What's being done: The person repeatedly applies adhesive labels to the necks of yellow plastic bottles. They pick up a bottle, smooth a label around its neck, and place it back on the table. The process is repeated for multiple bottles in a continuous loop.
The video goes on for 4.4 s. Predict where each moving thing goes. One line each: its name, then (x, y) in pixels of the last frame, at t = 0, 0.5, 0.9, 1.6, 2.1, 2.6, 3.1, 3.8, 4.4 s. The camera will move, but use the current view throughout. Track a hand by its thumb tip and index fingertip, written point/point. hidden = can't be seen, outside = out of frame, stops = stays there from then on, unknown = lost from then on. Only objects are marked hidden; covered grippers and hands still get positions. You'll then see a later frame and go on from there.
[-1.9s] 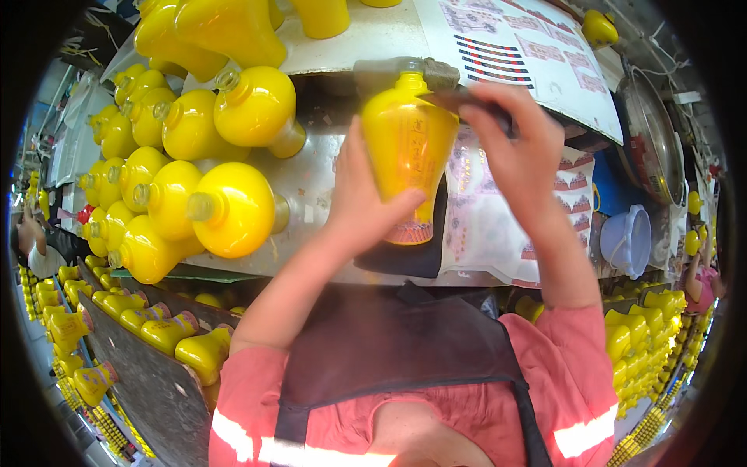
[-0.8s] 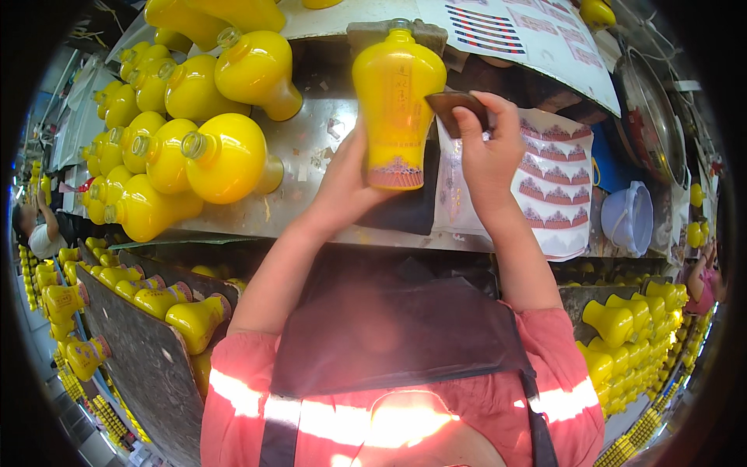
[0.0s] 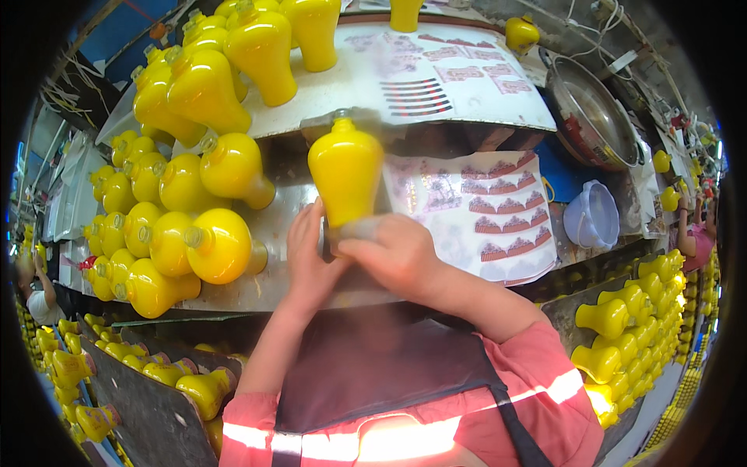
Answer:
brown flat scraper: (348, 236) (398, 191) (496, 223) (482, 278) (469, 316) (446, 290) (407, 212) (415, 210) (411, 245)
purple flower decal: (421, 244) (421, 244) (421, 244) (420, 250) (425, 278) (381, 250) (348, 185) stops
left hand: (354, 247)/(317, 194) (348, 240)/(304, 183) (353, 195)/(302, 153) (322, 182)/(320, 159) (411, 302)/(403, 274) (368, 247)/(368, 233) (335, 167)/(320, 152) (350, 195)/(313, 159) (339, 196)/(326, 156)
right hand: (355, 251)/(346, 245) (407, 187)/(399, 177) (477, 173)/(478, 188) (436, 301)/(434, 267) (446, 274)/(442, 277) (416, 250)/(411, 204) (360, 164)/(383, 163) (374, 161)/(375, 129) (377, 191)/(390, 145)

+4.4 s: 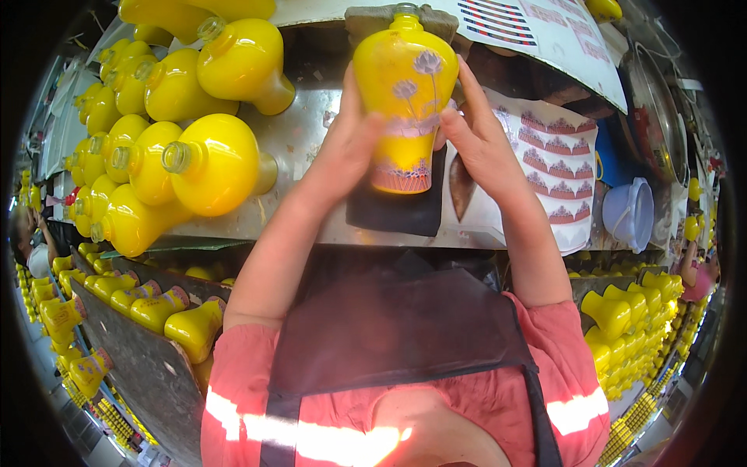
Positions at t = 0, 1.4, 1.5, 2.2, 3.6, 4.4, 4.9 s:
brown flat scraper: (461, 187) (450, 159) (450, 158) (459, 195) (474, 185) (467, 150) (462, 142)
purple flower decal: (412, 96) (410, 73) (409, 72) (415, 102) (389, 97) (285, 59) (253, 58)
left hand: (389, 110)/(371, 58) (420, 113)/(403, 42) (420, 112)/(401, 41) (395, 121)/(343, 59) (386, 126)/(345, 58) (421, 107)/(362, 39) (431, 110)/(366, 42)
right hand: (435, 113)/(455, 62) (424, 94)/(444, 46) (423, 94)/(444, 45) (428, 132)/(456, 70) (444, 114)/(465, 59) (437, 76)/(430, 34) (427, 80)/(407, 43)

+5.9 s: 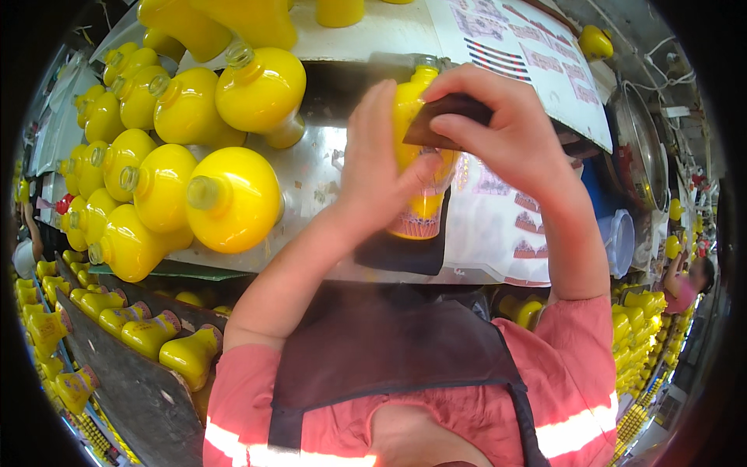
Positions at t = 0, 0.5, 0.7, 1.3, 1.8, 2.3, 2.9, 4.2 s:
brown flat scraper: (444, 123) (446, 188) (428, 223) (449, 219) (454, 222) (461, 223) (457, 121) (412, 214)
purple flower decal: (430, 160) (424, 151) (420, 148) (414, 146) (415, 147) (412, 148) (422, 150) (437, 150)
left hand: (435, 156)/(389, 86) (400, 115)/(390, 80) (403, 118)/(381, 77) (420, 160)/(397, 85) (423, 176)/(402, 86) (422, 168)/(398, 89) (422, 150)/(368, 78) (356, 101)/(389, 81)
right hand: (452, 99)/(445, 73) (455, 208)/(450, 202) (444, 230)/(439, 222) (430, 166)/(444, 115) (433, 163)/(443, 112) (433, 167)/(437, 121) (464, 149)/(458, 131) (437, 204)/(433, 199)

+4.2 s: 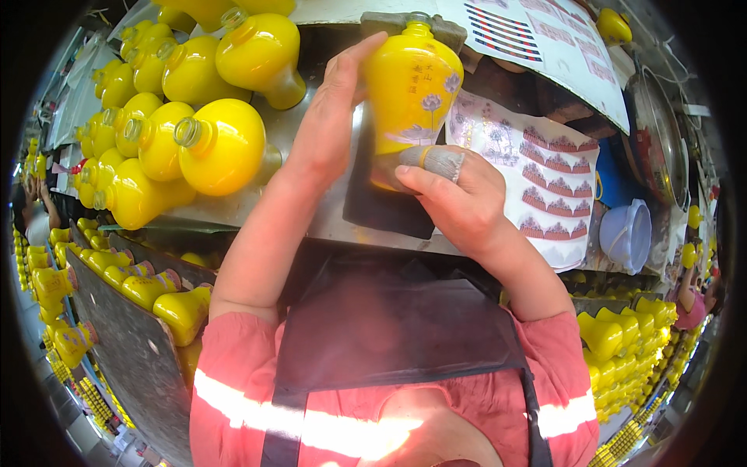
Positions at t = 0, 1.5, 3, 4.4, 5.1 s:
brown flat scraper: (399, 167) (416, 168) (466, 36) (390, 157) (410, 167)
purple flower decal: (430, 105) (439, 104) (423, 116) (423, 108) (397, 108)
left hand: (341, 54)/(381, 39) (349, 22)/(414, 32) (400, 36)/(400, 39) (397, 38)/(403, 34) (366, 39)/(387, 35)
right hand: (429, 161)/(419, 150) (439, 181)/(418, 167) (459, 26)/(457, 9) (425, 162)/(406, 154) (433, 160)/(428, 148)

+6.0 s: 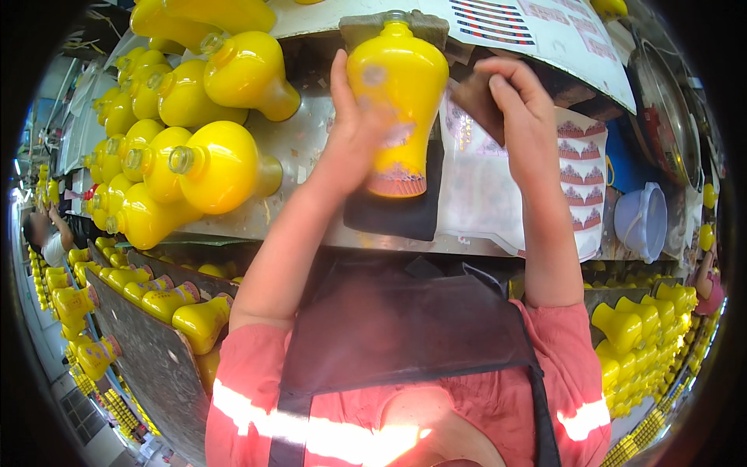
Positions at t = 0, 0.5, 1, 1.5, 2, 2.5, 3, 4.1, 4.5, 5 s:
brown flat scraper: (479, 103) (429, 179) (450, 171) (449, 164) (454, 86) (424, 47) (439, 25) (437, 114) (384, 179) (515, 110)
purple flower decal: (378, 107) (386, 108) (408, 106) (410, 104) (414, 109) (414, 113) (415, 111) (420, 112) (423, 115) hidden
left hand: (393, 102)/(340, 54) (376, 98)/(343, 54) (395, 124)/(341, 63) (422, 144)/(352, 69) (408, 94)/(362, 43) (383, 48)/(383, 39) (391, 49)/(381, 39) (347, 53)/(404, 54) (327, 55)/(377, 54) (387, 85)/(353, 52)
right hand: (482, 78)/(471, 67) (415, 128)/(449, 72) (423, 133)/(442, 77) (431, 116)/(453, 61) (462, 77)/(459, 49) (429, 35)/(426, 14) (440, 17)/outside (434, 144)/(440, 137) (407, 186)/(396, 184) (524, 56)/(519, 37)

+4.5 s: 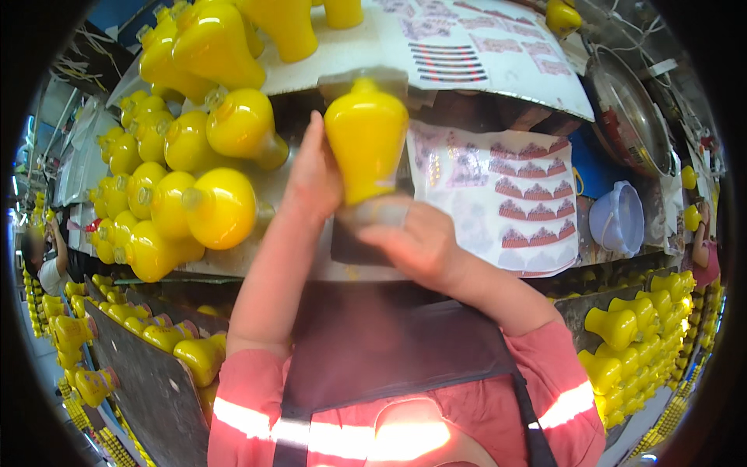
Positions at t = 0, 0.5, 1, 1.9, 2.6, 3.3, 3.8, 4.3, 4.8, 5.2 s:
brown flat scraper: (362, 215) (478, 142) (476, 129) (501, 142) (497, 130) (470, 143) (490, 146) (515, 222) (443, 166) (432, 159)
dark striped strip decal: (453, 79) (453, 79) (448, 82) (452, 81) (451, 82) (453, 81) (452, 83) (476, 118) (365, 91) (368, 96)
left hand: (311, 110)/(353, 106) (361, 135)/(332, 106) (360, 136)/(343, 106) (387, 149)/(347, 93) (376, 133)/(356, 92) (389, 128)/(387, 105) (450, 112)/(459, 124) (477, 117)/(475, 117) (361, 85)/(362, 93) (358, 91)/(356, 97)
right hand: (383, 219)/(372, 217) (481, 91)/(476, 74) (472, 76)/(466, 93) (490, 78)/(474, 96) (486, 87)/(482, 96) (475, 96)/(484, 83) (477, 98)/(477, 98) (500, 160)/(502, 131) (409, 99)/(409, 107) (401, 89)/(408, 101)

